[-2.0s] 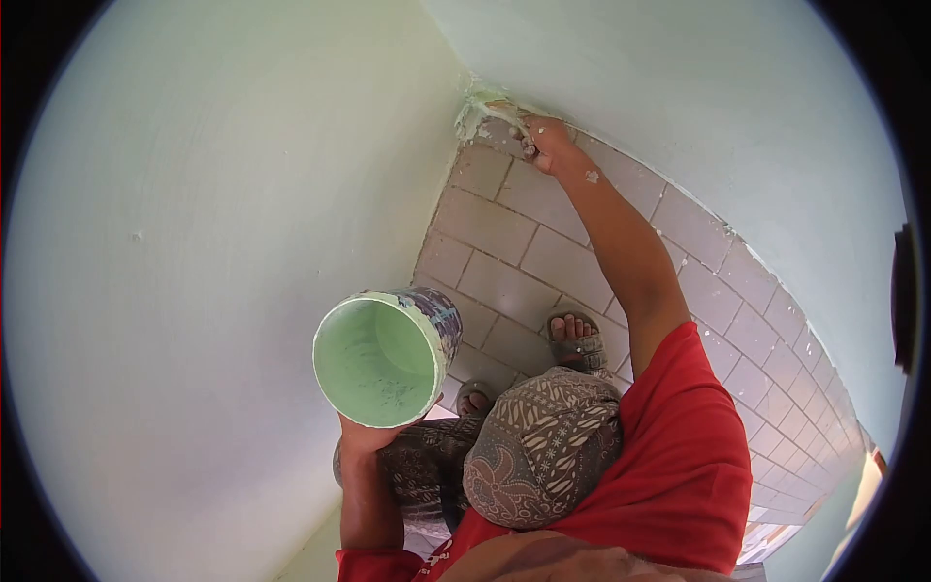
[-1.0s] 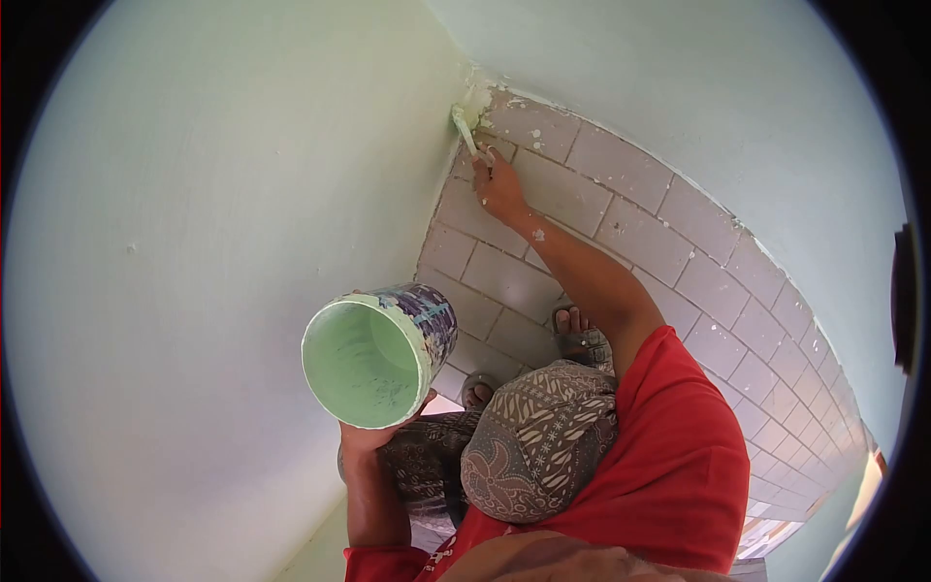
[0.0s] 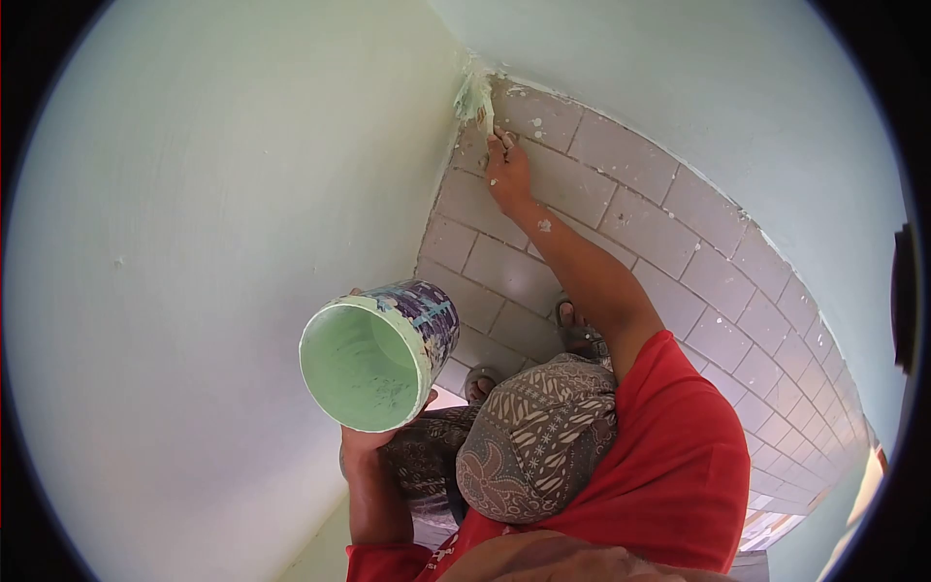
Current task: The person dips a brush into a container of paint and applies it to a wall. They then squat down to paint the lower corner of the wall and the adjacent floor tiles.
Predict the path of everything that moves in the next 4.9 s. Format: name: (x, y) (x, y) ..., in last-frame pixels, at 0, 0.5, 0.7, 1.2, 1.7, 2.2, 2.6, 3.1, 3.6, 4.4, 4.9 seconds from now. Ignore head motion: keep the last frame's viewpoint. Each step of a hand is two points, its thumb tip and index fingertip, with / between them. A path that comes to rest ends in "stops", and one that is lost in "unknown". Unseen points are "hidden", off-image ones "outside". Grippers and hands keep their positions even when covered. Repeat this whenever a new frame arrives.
purple paint bucket: (378, 354) (376, 353) (375, 349) (373, 352) (372, 351) (367, 352) (366, 353) (370, 359) (363, 369) (307, 479) (309, 490)
paintbrush coated in pale green paint: (483, 111) (471, 123) (450, 180) (455, 161) (454, 165) (469, 127) (485, 100) (491, 94) (493, 100) (458, 136) (472, 146)
left hand: (427, 404)/(401, 359) (423, 403)/(397, 358) (423, 397)/(396, 350) (423, 400)/(391, 350) (422, 401)/(389, 348) (416, 398)/(383, 349) (412, 394)/(375, 344) (417, 404)/(382, 353) (412, 412)/(370, 358) (347, 489)/(287, 458) (370, 525)/(307, 507)
right hand: (486, 140)/(486, 132) (478, 149)/(479, 142) (463, 199)/(463, 191) (463, 181)/(465, 174) (462, 187)/(465, 180) (482, 142)/(486, 136) (493, 121)/(498, 120) (499, 115)/(504, 114) (494, 129)/(494, 124) (467, 163)/(472, 150) (477, 176)/(481, 166)

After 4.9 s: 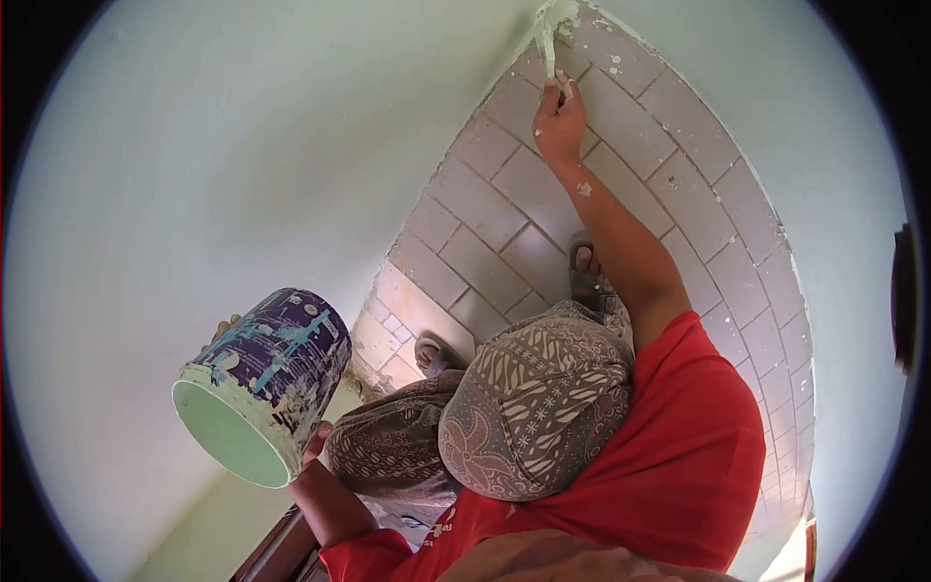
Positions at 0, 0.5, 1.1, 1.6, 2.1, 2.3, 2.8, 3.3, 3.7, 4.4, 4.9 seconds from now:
purple paint bucket: (263, 386) (264, 333) (295, 354) (305, 343) (298, 343) (295, 343) (289, 342) (288, 341) (283, 345) (287, 346) (280, 349)
paintbrush coated in pale green paint: (548, 54) (456, 202) (566, 106) (554, 92) (457, 182) (525, 87) (504, 140) (475, 158) (467, 161) (540, 89) (473, 150)
left hand: (326, 440)/(258, 407) (312, 383)/(254, 343) (340, 383)/(280, 321) (344, 382)/(281, 326) unknown
right hand: (545, 83)/(550, 77) (474, 221)/(482, 205) (562, 135)/(561, 129) (549, 126)/(556, 120) (470, 204)/(475, 194) (521, 125)/(525, 122) (503, 169)/(510, 160) (481, 181)/(491, 164) (476, 180)/(488, 163) (536, 114)/(542, 108) (483, 177)/(489, 159)

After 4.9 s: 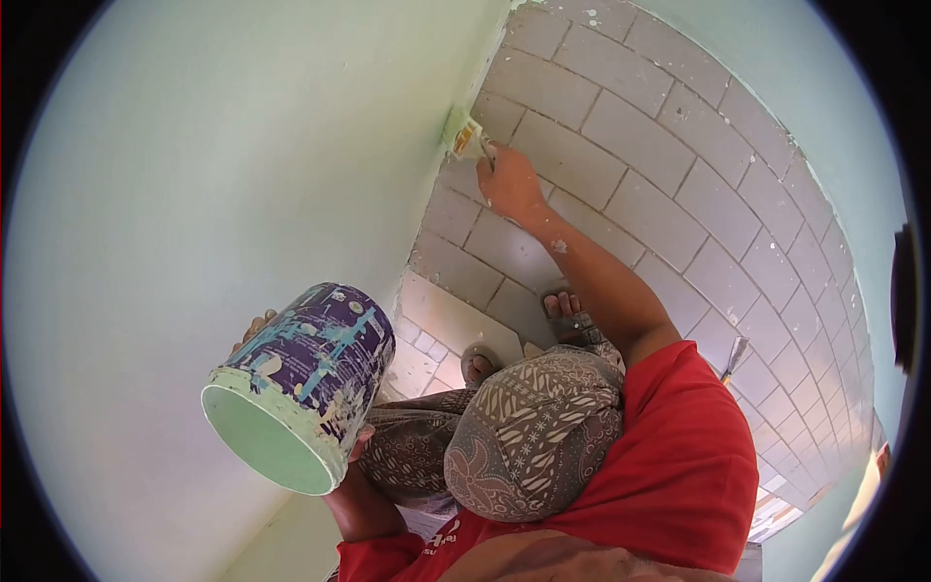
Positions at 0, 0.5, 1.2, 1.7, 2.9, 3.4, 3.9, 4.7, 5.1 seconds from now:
purple paint bucket: (300, 387) (293, 433) (313, 410) (332, 406) (321, 430) hidden hidden hidden hidden
paintbrush coated in pale green paint: (467, 137) (444, 199) (498, 139) (445, 224) (420, 270) (521, 59) (417, 273) (440, 219) (431, 255)
left hand: (344, 395)/(268, 358) (360, 465)/(287, 441) (377, 470)/(312, 449) (357, 400)/(303, 374) (369, 455)/(310, 438) unknown
right hand: (485, 160)/(487, 144) (454, 227)/(461, 205) (500, 164)/(505, 155) (454, 242)/(463, 225) (432, 294)/(431, 276) (535, 80)/(542, 75) (440, 288)/(442, 273) (452, 245)/(459, 236) (452, 260)/(454, 250)

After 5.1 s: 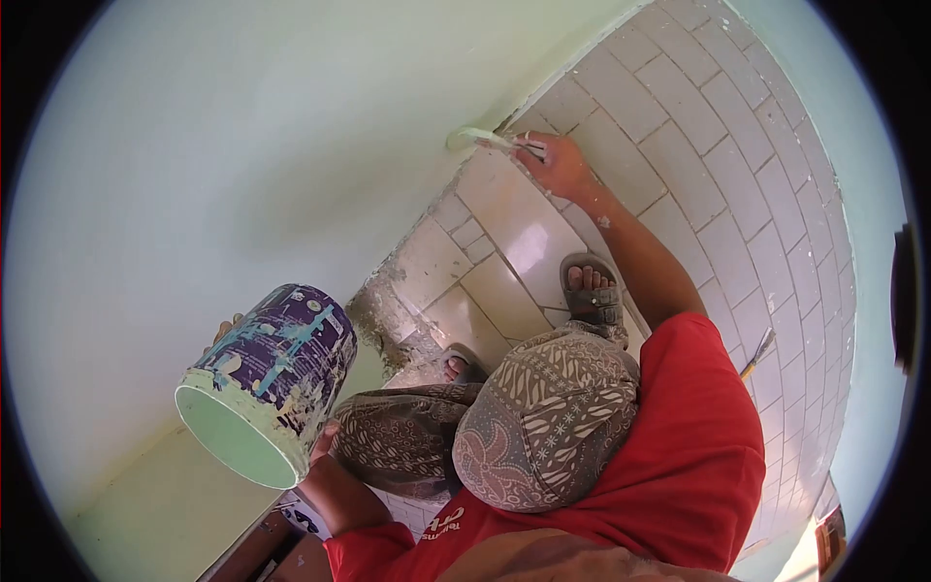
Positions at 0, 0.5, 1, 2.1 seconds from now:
purple paint bucket: hidden hidden (270, 378) (228, 439)
paintbrush coated in pale green paint: (487, 140) (495, 168) (525, 134) (552, 131)
right hand: (515, 152)/(516, 143) (495, 189)/(505, 184) (541, 145)/(549, 136) (544, 160)/(556, 156)

